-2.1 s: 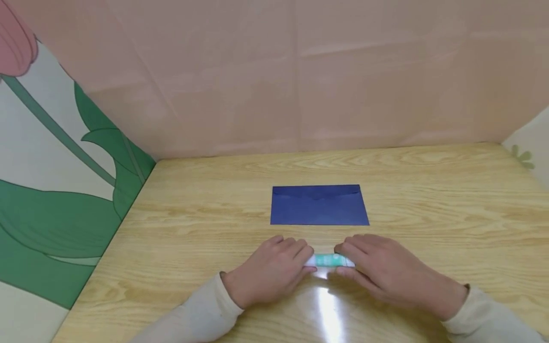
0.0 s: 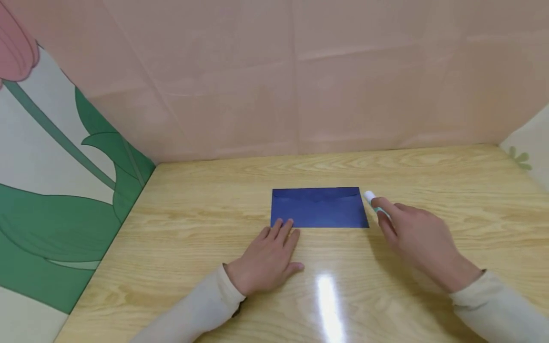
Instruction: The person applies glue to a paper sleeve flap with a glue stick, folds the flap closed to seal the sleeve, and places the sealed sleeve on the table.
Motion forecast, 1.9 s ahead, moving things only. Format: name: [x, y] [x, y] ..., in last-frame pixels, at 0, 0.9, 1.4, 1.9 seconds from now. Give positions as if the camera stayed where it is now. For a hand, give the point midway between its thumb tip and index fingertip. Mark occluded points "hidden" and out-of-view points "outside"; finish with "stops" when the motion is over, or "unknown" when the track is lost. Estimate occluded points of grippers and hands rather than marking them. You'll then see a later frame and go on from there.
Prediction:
right hand: [386, 211] [387, 216] [383, 223] unknown

